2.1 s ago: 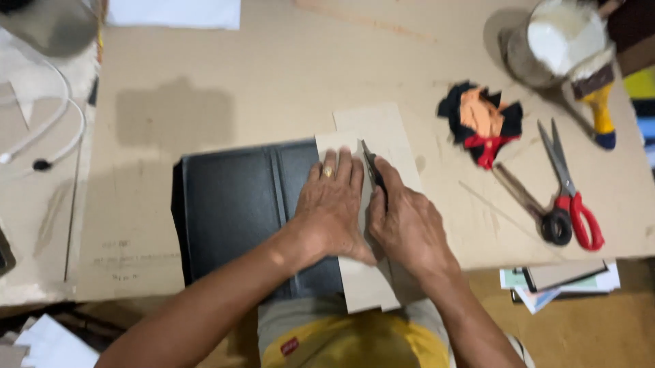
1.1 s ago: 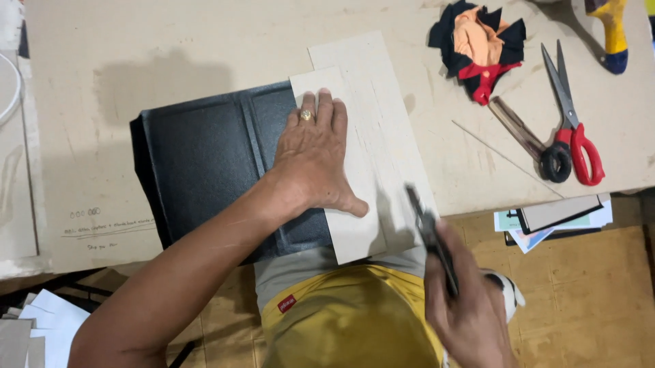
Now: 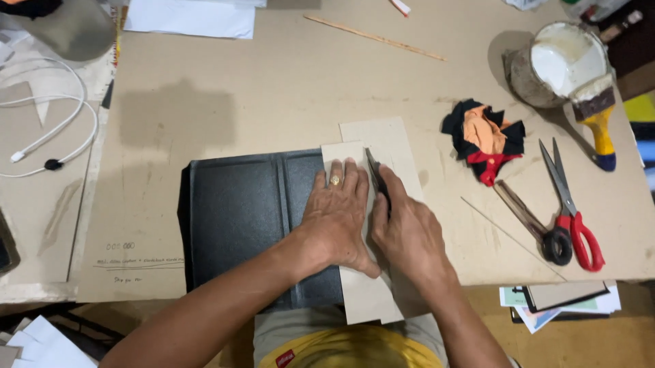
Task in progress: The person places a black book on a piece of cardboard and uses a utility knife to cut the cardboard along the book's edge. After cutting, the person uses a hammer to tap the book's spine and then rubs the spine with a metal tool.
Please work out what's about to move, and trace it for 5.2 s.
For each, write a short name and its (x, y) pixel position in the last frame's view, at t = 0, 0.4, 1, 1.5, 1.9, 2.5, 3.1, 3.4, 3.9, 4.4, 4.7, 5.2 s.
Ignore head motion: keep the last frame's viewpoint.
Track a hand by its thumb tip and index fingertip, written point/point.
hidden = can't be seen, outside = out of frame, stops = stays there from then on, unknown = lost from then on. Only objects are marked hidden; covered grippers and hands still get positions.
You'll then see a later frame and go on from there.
black book cover: (274, 227) (274, 227) (274, 227) (274, 227) (274, 227) (274, 227) (274, 227) (290, 227) (268, 204) (344, 195) (334, 195) (333, 202)
black and gray utility knife: (379, 182) (399, 269) (438, 321) (504, 287) (517, 240) (508, 219) stops
narrow cardboard strip: (358, 235) (357, 230) (360, 229) (352, 230) (371, 225) (406, 231) (438, 155) (434, 152) stops
long cardboard strip: (397, 194) (397, 194) (397, 194) (397, 194) (397, 194) (397, 194) (408, 147) (402, 136) stops
yellow and blue handled brush: (598, 123) (598, 123) (598, 123) (598, 123) (598, 123) (598, 123) (598, 123) (598, 123) (603, 116) (595, 123) (583, 118) (550, 180)
left hand: (377, 280)/(362, 175) (376, 280)/(365, 170) (377, 278)/(364, 170) (373, 278)/(361, 173) (373, 266)/(330, 204) (373, 314)/(361, 237) (239, 318)/(244, 307) (206, 289)/(170, 261) (160, 188)/(159, 163) (272, 134)/(282, 113) (405, 282)/(402, 246) (369, 294)/(365, 296)
right hand: (380, 197)/(383, 168) (399, 291)/(400, 252) (441, 349)/(445, 301) (501, 314)/(517, 283) (520, 270)/(535, 241) (392, 332)/(404, 293) (454, 237)/(452, 214) (537, 172)/(525, 176) (593, 132)/(599, 131) (575, 126)/(584, 141) (576, 122)/(577, 138) (563, 213)/(577, 187)

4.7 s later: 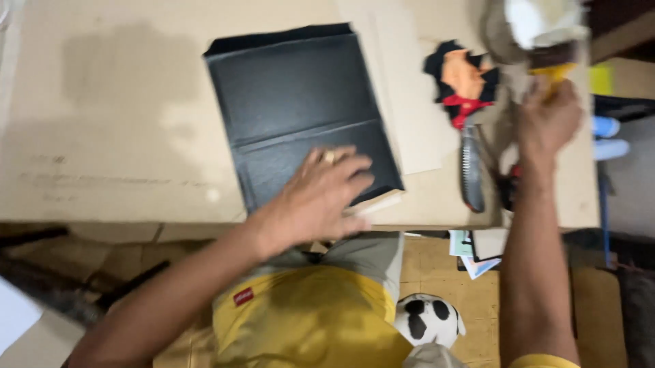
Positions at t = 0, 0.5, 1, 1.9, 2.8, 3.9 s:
black book cover: (303, 128) (302, 136) (299, 139) (299, 133) stops
yellow and blue handled brush: (553, 74) (516, 124) (432, 299) (360, 313) (307, 302) (229, 320)
left hand: (368, 215)/(369, 181) (332, 226)/(328, 230) (329, 231)/(328, 230) (316, 226)/(311, 226) (269, 225)/(260, 239) (264, 220)/(258, 233)
right hand: (546, 77)/(544, 94) (522, 156)/(539, 131) (412, 301)/(416, 283) (351, 301)/(351, 289) (293, 314)/(291, 294) (225, 320)/(225, 303)

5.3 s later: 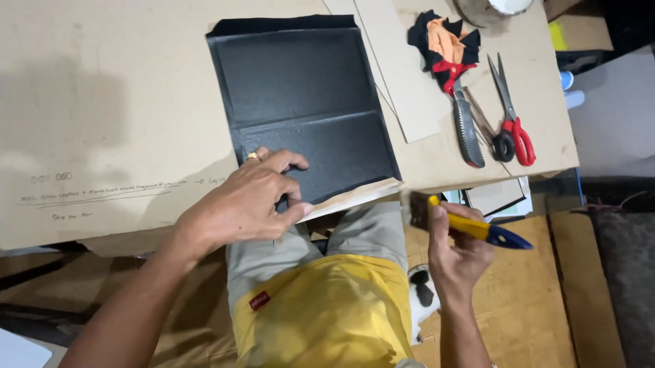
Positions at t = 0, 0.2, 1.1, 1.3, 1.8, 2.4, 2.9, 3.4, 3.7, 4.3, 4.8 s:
black book cover: (305, 118) (306, 117) (315, 127) (322, 123) (309, 86) (298, 83) (295, 85) (292, 87) (293, 92) (293, 88) (289, 86)
yellow and blue handled brush: (456, 221) (424, 222) (520, 33) stops
flat brown creasing tool: (480, 114) (480, 114) (480, 114) (481, 111) (485, 104) (489, 96) (403, 98) (349, 181) (369, 140) (338, 133) (316, 169)
left hand: (304, 214)/(291, 222) (307, 227)/(296, 221) (303, 245)/(328, 224) (305, 242)/(322, 222) (293, 211)/(298, 182) (349, 228)/(330, 169) (344, 232)/(324, 177) (347, 231)/(316, 175) (291, 168)/(287, 138) (285, 176)/(285, 135) (261, 186)/(247, 132)
right hand: (433, 210)/(436, 207) (403, 218)/(405, 213) (529, 38)/(523, 34) (525, 41)/(514, 39) (503, 98)/(495, 103) (492, 99)/(490, 91) (412, 103)/(401, 85) (378, 179)/(347, 174) (382, 151)/(363, 145) (355, 147)/(334, 138) (327, 163)/(325, 170)

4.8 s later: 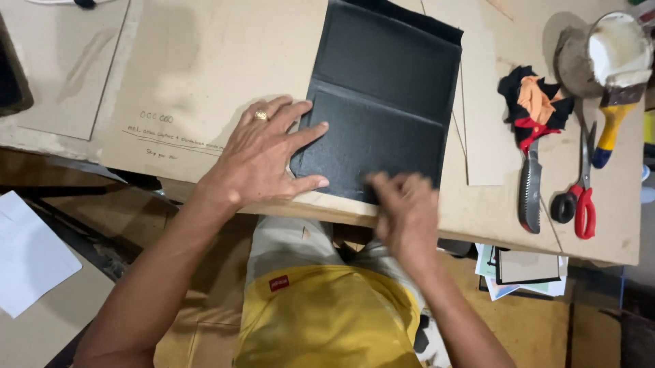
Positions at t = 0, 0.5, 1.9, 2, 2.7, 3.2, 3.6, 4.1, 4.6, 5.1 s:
black book cover: (381, 102) (375, 106) (380, 106) (383, 105) (351, 88) (289, 155) (287, 146) (281, 150) stops
flat brown creasing tool: (375, 184) (358, 176) (442, 160) (442, 158) (462, 157) (466, 170) (382, 185) (383, 126) (359, 74) (349, 96)
left hand: (324, 184)/(326, 132) (310, 186)/(321, 137) (317, 106)/(301, 68) (321, 103)/(305, 72) (304, 78)/(277, 56) (333, 225)/(352, 235) (370, 232)/(363, 181) (358, 232)/(359, 186) (351, 224)/(359, 188) (356, 219)/(358, 187)
right hand: (389, 183)/(383, 188) (359, 186)/(351, 187) (453, 172)/(452, 157) (451, 172)/(449, 158) (470, 170)/(472, 155) (473, 183)/(475, 164) (409, 183)/(387, 193) (406, 135)/(381, 115) (381, 68)/(366, 59) (372, 104)/(346, 80)

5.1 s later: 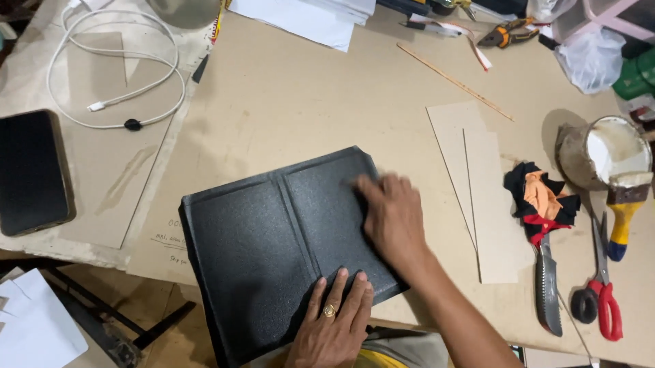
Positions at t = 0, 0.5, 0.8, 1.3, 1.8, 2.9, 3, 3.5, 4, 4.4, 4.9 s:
black book cover: (295, 254) (295, 254) (293, 251) (292, 246) (298, 248) (271, 207) stops
flat brown creasing tool: (360, 184) (371, 209) (385, 180) (413, 226) (389, 180) (366, 234) (363, 231) (336, 231) (350, 210) (340, 169) (340, 205)
left hand: (367, 319)/(370, 288) (366, 321)/(370, 286) (366, 329)/(368, 286) (364, 330)/(369, 287) (348, 323)/(372, 296) (357, 326)/(360, 288) (357, 330)/(359, 287) (282, 319)/(271, 284) (280, 326)/(269, 290) (275, 323)/(270, 289) (343, 339)/(333, 293)
right hand: (383, 205)/(359, 183) (385, 230)/(365, 207) (403, 202)/(387, 181) (426, 246)/(416, 222) (408, 191)/(387, 182) (383, 241)/(359, 235) (384, 239)/(361, 232) (348, 243)/(338, 231) (358, 230)/(344, 215) (358, 195)/(336, 188) (360, 221)/(339, 204)

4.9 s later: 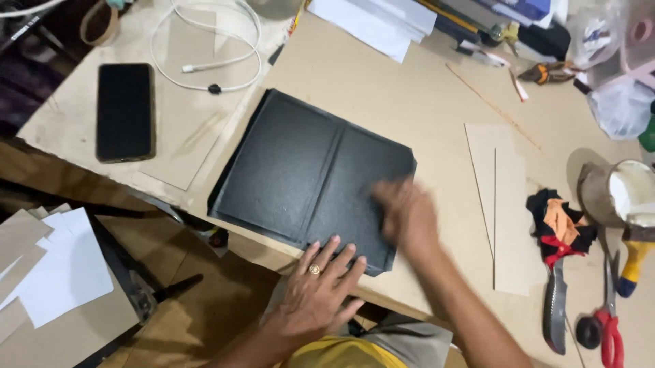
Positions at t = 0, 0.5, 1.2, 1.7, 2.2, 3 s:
black book cover: (315, 184) (315, 184) (315, 184) (313, 200) (359, 267) (399, 273)
flat brown creasing tool: (377, 191) (411, 155) (493, 194) (510, 213) stops
left hand: (366, 304)/(364, 261) (395, 306)/(391, 259) (384, 283)/(381, 256) (378, 158)/(366, 148) (393, 237)/(380, 200) (348, 299)/(363, 302)
right hand: (393, 207)/(378, 188) (429, 161)/(414, 149) (485, 223)/(495, 199) (388, 354)/(378, 335) (434, 327)/(430, 328) (455, 321)/(447, 321)

